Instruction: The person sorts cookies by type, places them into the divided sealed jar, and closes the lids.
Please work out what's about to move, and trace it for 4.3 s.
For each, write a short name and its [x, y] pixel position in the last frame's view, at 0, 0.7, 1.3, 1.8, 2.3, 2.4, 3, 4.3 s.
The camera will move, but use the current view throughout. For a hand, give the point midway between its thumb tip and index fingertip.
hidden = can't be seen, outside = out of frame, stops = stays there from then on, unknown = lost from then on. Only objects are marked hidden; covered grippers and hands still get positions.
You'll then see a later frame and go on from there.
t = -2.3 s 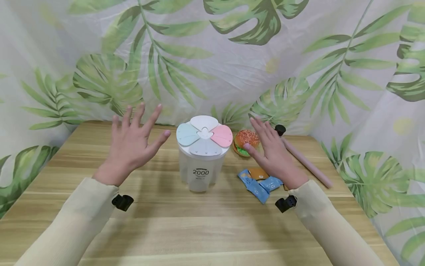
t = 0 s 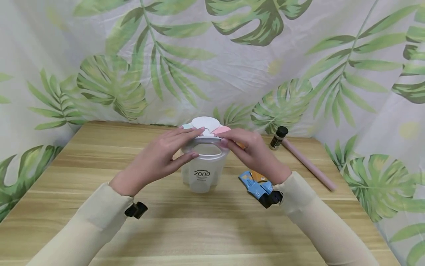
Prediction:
blue cookie packet: [257, 191] [257, 191] [257, 191] [257, 191] [257, 192] [257, 192] [257, 192] [253, 160]
right hand: [211, 142] [212, 131] [226, 134] [243, 169] [248, 188] [247, 188] [247, 188] [246, 154]

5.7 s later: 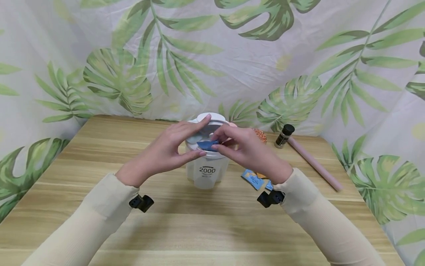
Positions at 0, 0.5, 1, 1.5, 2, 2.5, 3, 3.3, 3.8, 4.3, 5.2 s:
blue cookie packet: [208, 146] [206, 147] [205, 182] stops
blue cookie packet: [252, 179] [252, 179] [252, 179] [252, 179] [252, 179] [250, 179] [249, 180] [247, 183] [248, 183] [252, 168] [245, 126]
right hand: [206, 147] [206, 150] [206, 150] [232, 136] [242, 162] [240, 171] [239, 174] [239, 175] [239, 175] [244, 160] [245, 125]

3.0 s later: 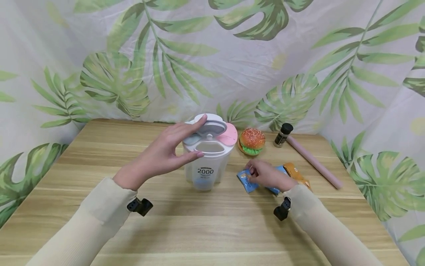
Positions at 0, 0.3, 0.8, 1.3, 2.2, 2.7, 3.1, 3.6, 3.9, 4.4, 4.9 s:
blue cookie packet: [247, 180] [246, 183] [246, 183] [250, 168] [240, 126] [210, 139] [205, 151] [203, 177] [203, 177] hidden hidden
right hand: [238, 174] [237, 175] [238, 175] [242, 160] [241, 125] [213, 139] [207, 151] [206, 152] [207, 152] [230, 143] [255, 152]

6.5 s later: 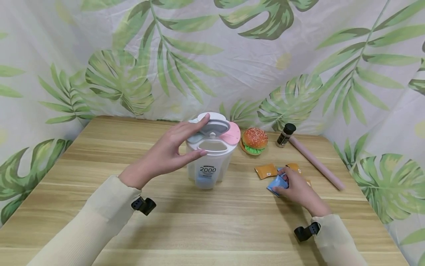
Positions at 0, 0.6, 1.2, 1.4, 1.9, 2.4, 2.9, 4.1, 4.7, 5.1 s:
blue cookie packet: [277, 185] [274, 183] [266, 158] [261, 148] [238, 132] [217, 139] [214, 145] [207, 172] [207, 172] hidden
right hand: [266, 180] [263, 176] [258, 153] [254, 142] [234, 129] [212, 137] [207, 146] [244, 145] [273, 160] [274, 171]

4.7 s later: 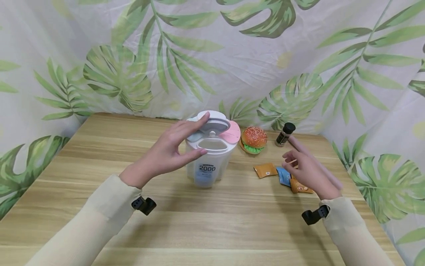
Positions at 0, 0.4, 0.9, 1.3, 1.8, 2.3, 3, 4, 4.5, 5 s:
blue cookie packet: [284, 177] [284, 176] [283, 176] [284, 176] [287, 176] [286, 176] [273, 144] [225, 134] [216, 144] [213, 148]
right hand: [273, 160] [273, 170] [272, 172] [272, 171] [275, 172] [275, 170] [264, 142] [222, 134] [214, 145] [212, 150]

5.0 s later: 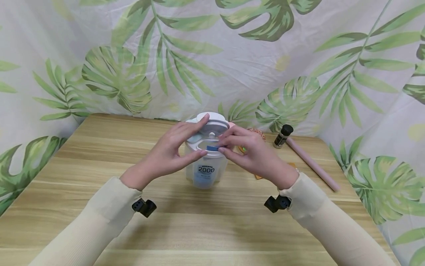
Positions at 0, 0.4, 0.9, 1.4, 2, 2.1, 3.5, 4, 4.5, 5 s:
pale lavender jar lid flap: [213, 128] [214, 128] [214, 128] [213, 126] [214, 131] [214, 132] [213, 146] stops
blue cookie packet: [212, 149] [206, 173] [206, 173] hidden hidden hidden hidden hidden hidden hidden
left hand: [199, 136] [199, 136] [199, 136] [199, 133] [198, 131] [199, 132] [199, 148] [200, 146] [180, 124] [175, 135]
right hand: [212, 151] [211, 152] [220, 133] [213, 125] [214, 132] [214, 133] [216, 153] [215, 150] [231, 123] [233, 119]

